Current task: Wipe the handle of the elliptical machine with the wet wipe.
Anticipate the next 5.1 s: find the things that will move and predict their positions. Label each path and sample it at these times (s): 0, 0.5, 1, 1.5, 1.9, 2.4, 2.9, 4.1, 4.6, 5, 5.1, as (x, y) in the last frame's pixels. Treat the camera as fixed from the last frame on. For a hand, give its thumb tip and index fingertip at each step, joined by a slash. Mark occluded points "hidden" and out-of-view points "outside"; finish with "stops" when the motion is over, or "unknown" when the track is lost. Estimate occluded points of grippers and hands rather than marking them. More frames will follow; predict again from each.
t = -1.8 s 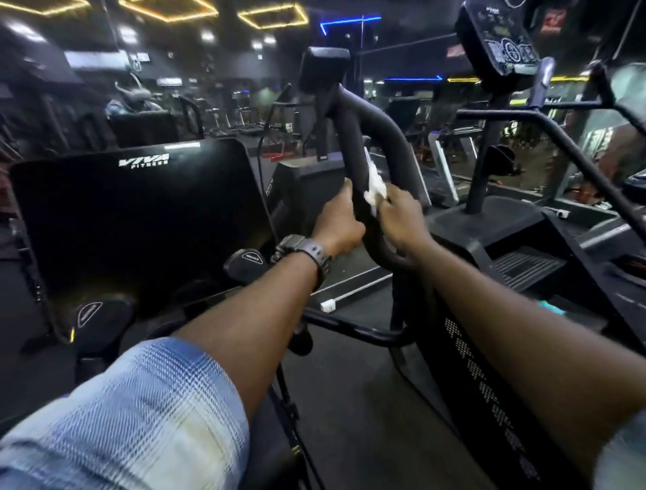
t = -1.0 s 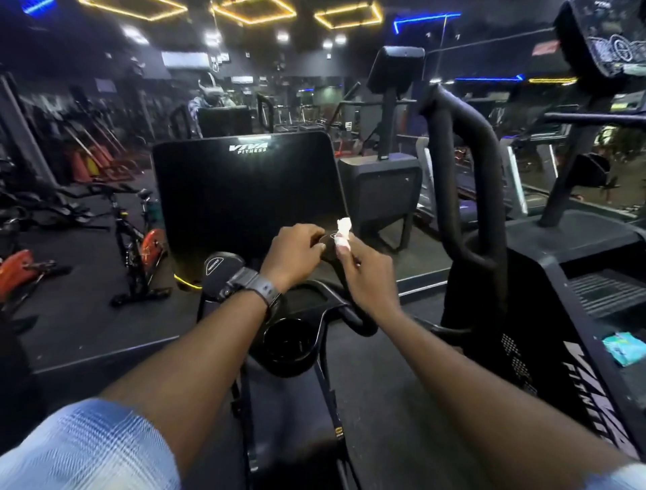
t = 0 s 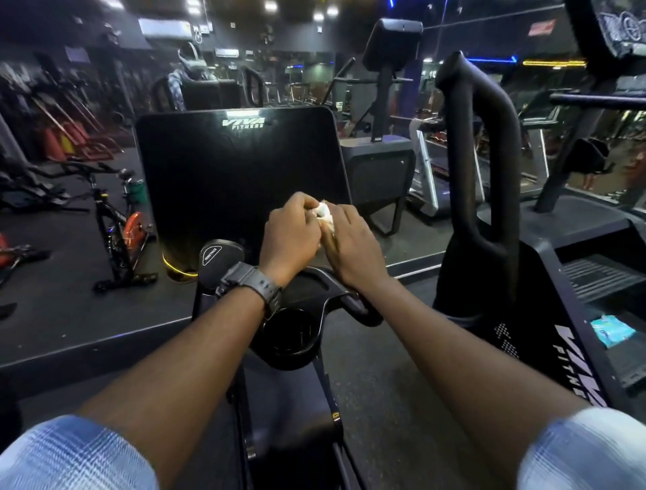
white wet wipe: (323, 214) (325, 215) (334, 215) (347, 234) (358, 255) (354, 254) (361, 259) (358, 262) (358, 253) (374, 292) (374, 299)
left hand: (309, 209)/(319, 207) (305, 219)/(315, 207) (323, 214)/(332, 210) (338, 234)/(339, 228) (339, 236)/(346, 226) (335, 238)/(345, 232) (337, 237)/(345, 231) (351, 261)/(350, 243) (351, 274)/(355, 249) (359, 316)/(370, 289) (361, 318)/(371, 291)
right hand: (319, 223)/(325, 200) (319, 212)/(328, 222) (316, 236)/(334, 199) (316, 263)/(355, 214) (330, 275)/(357, 240) (323, 279)/(364, 225) (344, 278)/(366, 229) (351, 273)/(368, 235) (342, 260)/(350, 250) (358, 298)/(367, 290) (358, 302)/(367, 293)

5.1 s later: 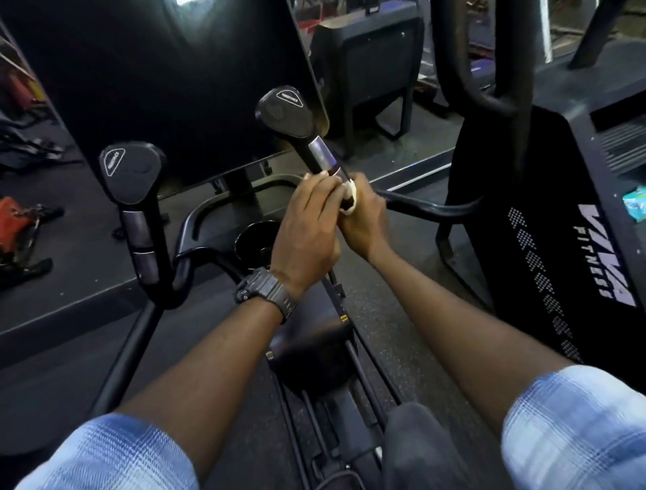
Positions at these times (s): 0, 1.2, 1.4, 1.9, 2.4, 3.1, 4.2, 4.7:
white wet wipe: (349, 196) (361, 208) (367, 208) (363, 197) (364, 208) (343, 141) (252, 90) (254, 73)
left hand: (327, 217)/(336, 185) (321, 215)/(323, 184) (319, 213)/(322, 183) (319, 211)/(327, 185) (322, 213)/(331, 187) (314, 165)/(326, 191) (201, 76)/(271, 110) (154, 40)/(235, 95)
right hand: (331, 202)/(341, 191) (355, 216)/(348, 204) (354, 195)/(333, 204) (361, 183)/(334, 200) (356, 202)/(342, 194) (349, 134)/(330, 146) (259, 95)/(259, 66) (259, 55)/(262, 81)

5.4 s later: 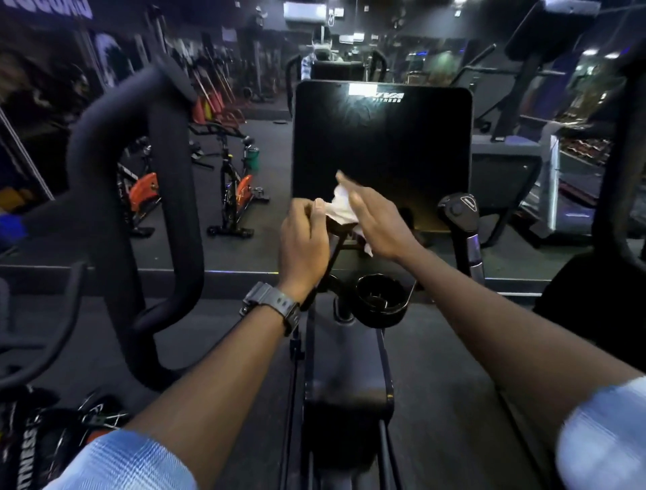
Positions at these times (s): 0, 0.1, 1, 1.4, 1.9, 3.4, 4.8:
white wet wipe: (342, 207) (334, 205) (338, 205) (347, 200) (343, 204) (328, 225) (306, 301)
left hand: (317, 203)/(322, 216) (314, 199)/(319, 217) (298, 212)/(322, 231) (291, 221)/(316, 244) (286, 244)/(306, 252) (284, 231)/(299, 276) (300, 263)/(318, 281)
right hand: (350, 196)/(339, 177) (343, 184)/(335, 185) (331, 217)/(334, 193) (312, 239)/(314, 222) (301, 249)/(325, 241) (348, 204)/(362, 198) (293, 308)/(293, 294)

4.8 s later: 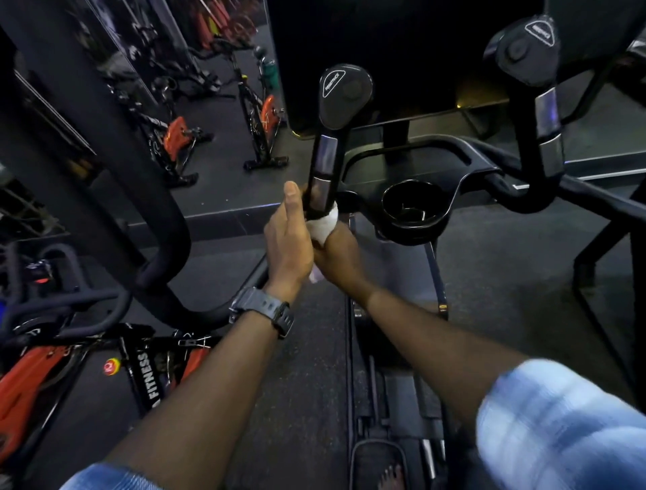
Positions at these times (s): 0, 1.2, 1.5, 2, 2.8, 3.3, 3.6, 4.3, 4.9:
white wet wipe: (323, 227) (350, 161) (360, 134) (365, 91) (366, 107) (399, 165) (374, 190) (432, 218) (421, 226)
left hand: (287, 184)/(324, 202) (292, 165)/(316, 156) (297, 112)/(325, 111) (302, 108)/(332, 112) (300, 117)/(339, 114) (322, 158)/(315, 139) (352, 182)/(317, 151) (391, 201)/(387, 192) (396, 213)/(378, 199)
right hand: (309, 236)/(308, 221) (364, 121)/(318, 137) (384, 91)/(325, 95) (378, 49)/(332, 66) (375, 75)/(336, 92) (406, 136)/(399, 155) (356, 219)/(349, 180) (394, 249)/(383, 229) (419, 233)/(430, 199)

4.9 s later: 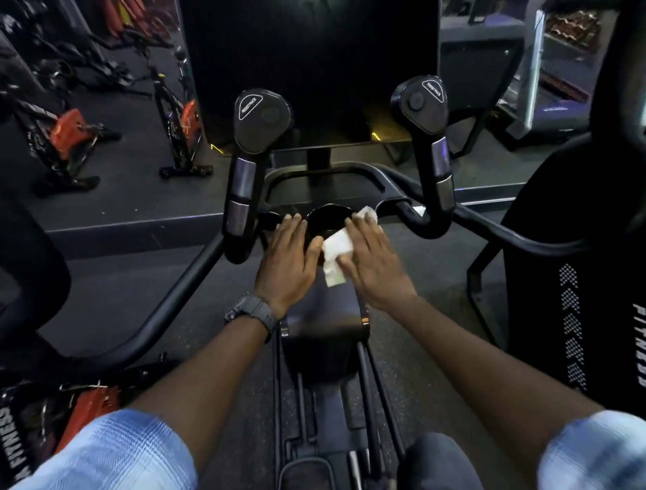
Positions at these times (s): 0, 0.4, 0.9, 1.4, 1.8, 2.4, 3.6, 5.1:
white wet wipe: (341, 249) (336, 245) (350, 226) (364, 202) (351, 201) (353, 186) (343, 188) (289, 198)
left hand: (317, 238)/(301, 221) (313, 240)/(301, 225) (315, 237)/(303, 223) (317, 237)/(302, 222) (332, 227)/(311, 210) (340, 178)/(327, 180) (368, 199)/(345, 176) (308, 191)/(269, 180)
right hand: (339, 256)/(349, 223) (342, 228)/(366, 209) (343, 199)/(370, 180) (362, 190)/(386, 178) (337, 200)/(349, 180) (337, 190)/(345, 168) (468, 227)/(461, 211) (420, 128)/(433, 128)

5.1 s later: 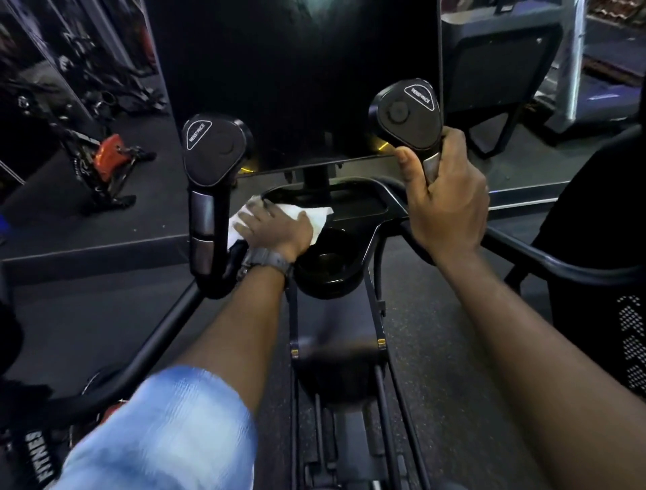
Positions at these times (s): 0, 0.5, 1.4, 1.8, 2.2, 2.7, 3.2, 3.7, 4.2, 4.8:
white wet wipe: (283, 220) (309, 215) (300, 232) (360, 206) (327, 187) (256, 222) (324, 312) (299, 280) (341, 264) (376, 237)
left hand: (302, 212)/(262, 202) (331, 211)/(303, 197) (325, 235)/(305, 235) (403, 226)/(392, 218) (358, 196)/(349, 178) (289, 226)/(267, 214) (274, 258)/(282, 257) (347, 251)/(311, 254) (351, 305)/(365, 274) (387, 299)/(373, 270)

